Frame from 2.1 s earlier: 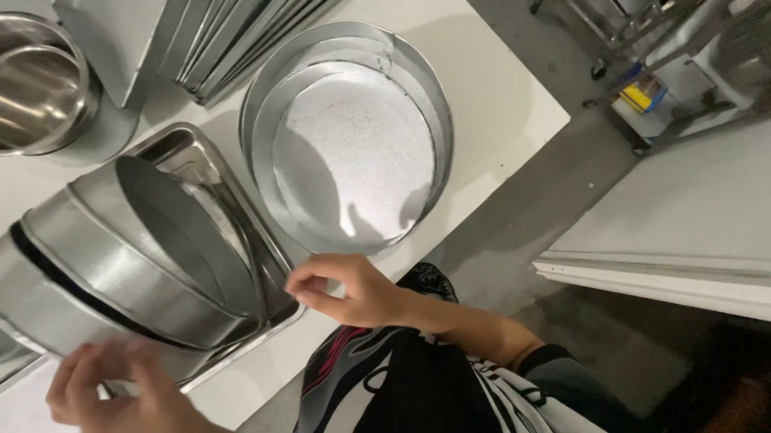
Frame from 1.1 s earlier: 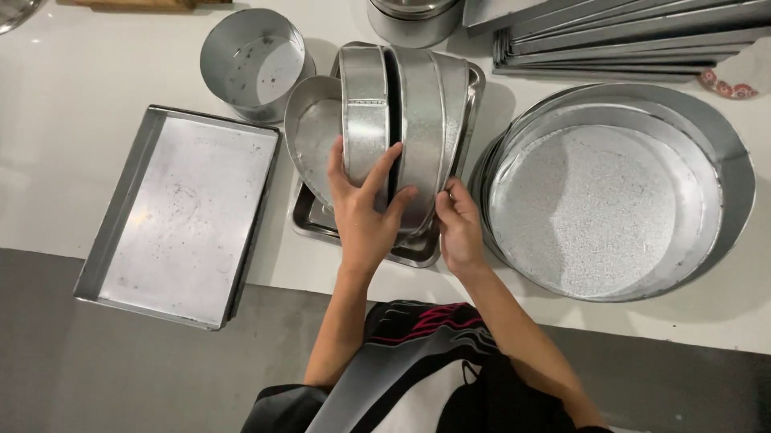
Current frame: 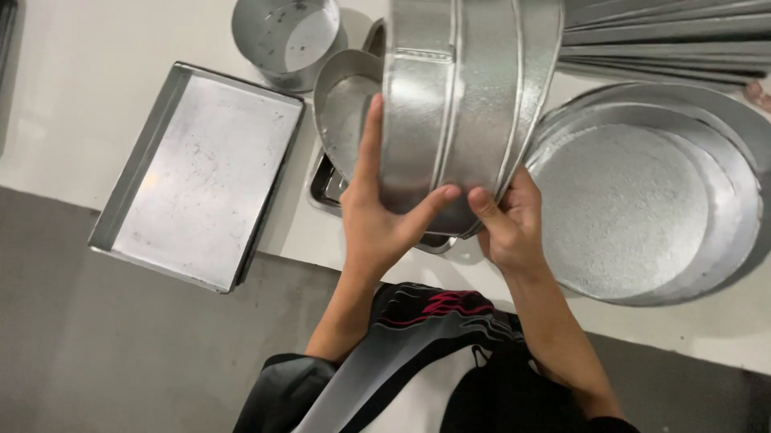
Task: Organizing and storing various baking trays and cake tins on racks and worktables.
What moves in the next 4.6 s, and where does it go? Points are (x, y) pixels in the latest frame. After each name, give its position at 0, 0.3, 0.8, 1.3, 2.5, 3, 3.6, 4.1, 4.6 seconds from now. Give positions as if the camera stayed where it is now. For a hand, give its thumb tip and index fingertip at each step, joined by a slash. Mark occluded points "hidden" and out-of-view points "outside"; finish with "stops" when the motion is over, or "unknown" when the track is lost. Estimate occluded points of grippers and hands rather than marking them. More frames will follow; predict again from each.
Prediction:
stack of nested metal cake tins: (464, 108) (504, 121) outside outside outside outside outside outside outside
left hand: (459, 194)/(373, 100) (473, 271)/(368, 158) outside outside outside outside outside outside outside
right hand: (481, 194)/(477, 163) (492, 286)/(493, 259) outside outside outside outside outside outside outside

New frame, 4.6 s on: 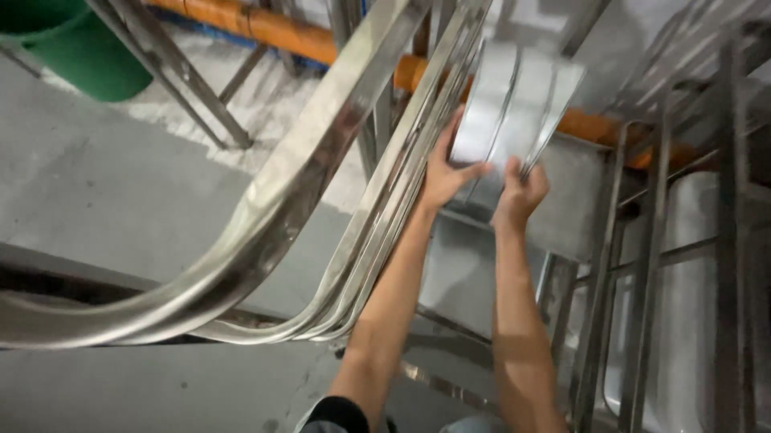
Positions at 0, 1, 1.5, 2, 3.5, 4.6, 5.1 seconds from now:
stack of nested metal cake tins: (516, 114) (483, 70) (465, 64) (471, 63) hidden hidden hidden
left hand: (493, 167)/(465, 109) (467, 133)/(437, 94) (464, 120)/(451, 81) (464, 118)/(458, 80) outside unknown
right hand: (514, 158)/(514, 164) (504, 87)/(493, 89) (500, 102)/(482, 96) (504, 120)/(489, 109) unknown

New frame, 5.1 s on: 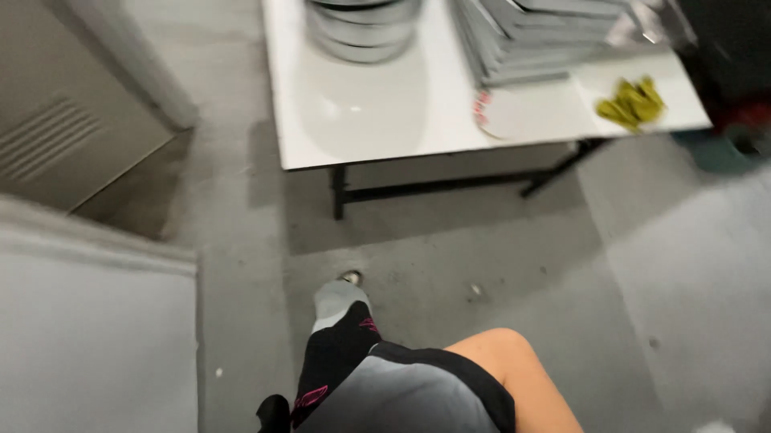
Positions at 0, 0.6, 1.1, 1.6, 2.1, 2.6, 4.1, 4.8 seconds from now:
wide round aluminium cake tin: outside outside outside outside outside (316, 111) (336, 133) (367, 158)
wide round aluminium cake tin: hidden outside outside outside outside outside (334, 114) (370, 145)

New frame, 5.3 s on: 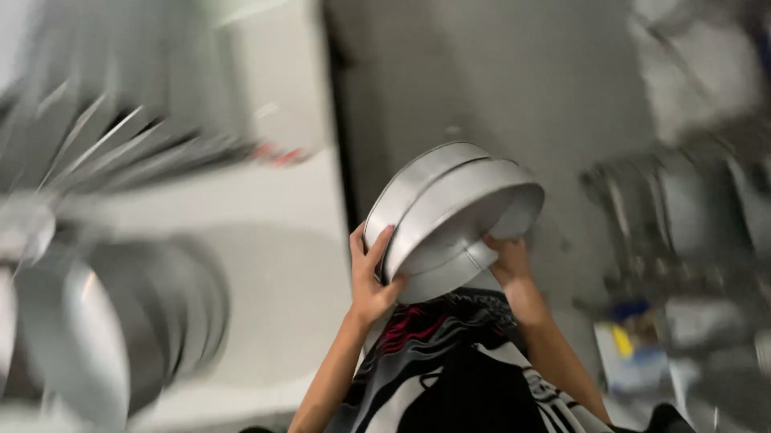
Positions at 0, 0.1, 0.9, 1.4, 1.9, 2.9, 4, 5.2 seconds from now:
wide round aluminium cake tin: (428, 198) (484, 199) (686, 175) outside outside outside outside outside
wide round aluminium cake tin: (464, 229) (516, 232) (717, 216) outside outside outside outside outside
left hand: (401, 280)/(391, 227) (447, 275)/(453, 226) (720, 179)/(757, 130) outside outside outside outside outside
right hand: (486, 237)/(500, 225) (523, 239)/(537, 224) (647, 263)/(638, 255) (748, 186)/(720, 170) outside outside outside outside

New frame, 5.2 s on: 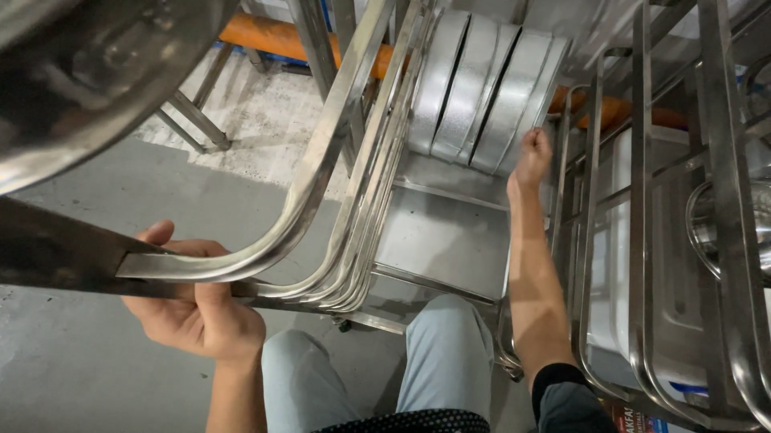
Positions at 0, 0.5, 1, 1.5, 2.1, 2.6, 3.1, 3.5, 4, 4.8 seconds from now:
wide round aluminium cake tin: (511, 101) (510, 98) (530, 109) (542, 122) (515, 111) hidden hidden hidden hidden hidden
wide round aluminium cake tin: (540, 106) (539, 101) (553, 113) (567, 119) (541, 105) hidden hidden hidden hidden hidden
left hand: (207, 268)/(156, 244) (217, 263)/(166, 243) (280, 222)/(259, 225) (322, 201)/(299, 208) (286, 209)/(270, 221) (304, 287)/(267, 259) outside outside outside unknown
right hand: (524, 135)/(525, 144) (533, 130)/(527, 125) (532, 131)/(534, 133) (537, 151)/(538, 155) (520, 140)/(527, 134) (429, 201)/(427, 205) unknown

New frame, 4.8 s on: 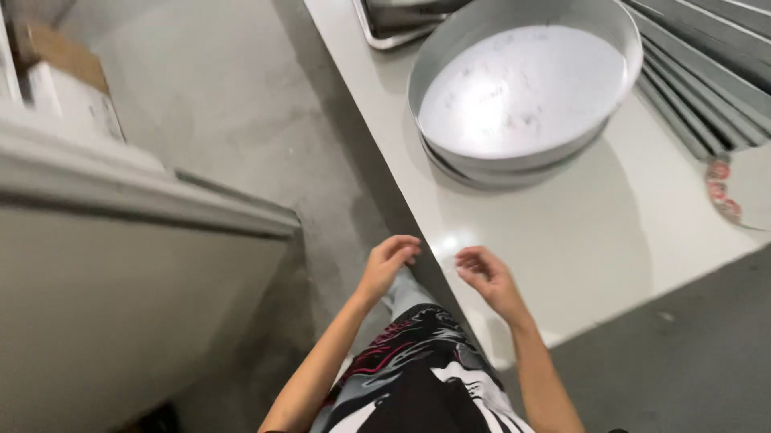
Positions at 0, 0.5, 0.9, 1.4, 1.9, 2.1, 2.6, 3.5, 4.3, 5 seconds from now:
small deep round cake tin: hidden hidden outside outside outside outside (476, 14) (509, 112) (510, 115) (519, 94)
left hand: (410, 252)/(417, 246) (381, 157)/(391, 158) (399, 6)/(407, 5) outside outside outside outside outside outside outside
right hand: (460, 278)/(457, 266) (474, 145)/(478, 139) (434, 104)/(437, 99) (431, 64)/(436, 62) (450, 90)/(456, 88) (443, 46)/(479, 24) (416, 125)/(422, 123) (430, 190)/(438, 196) (437, 192)/(443, 192) (443, 171)/(449, 179)

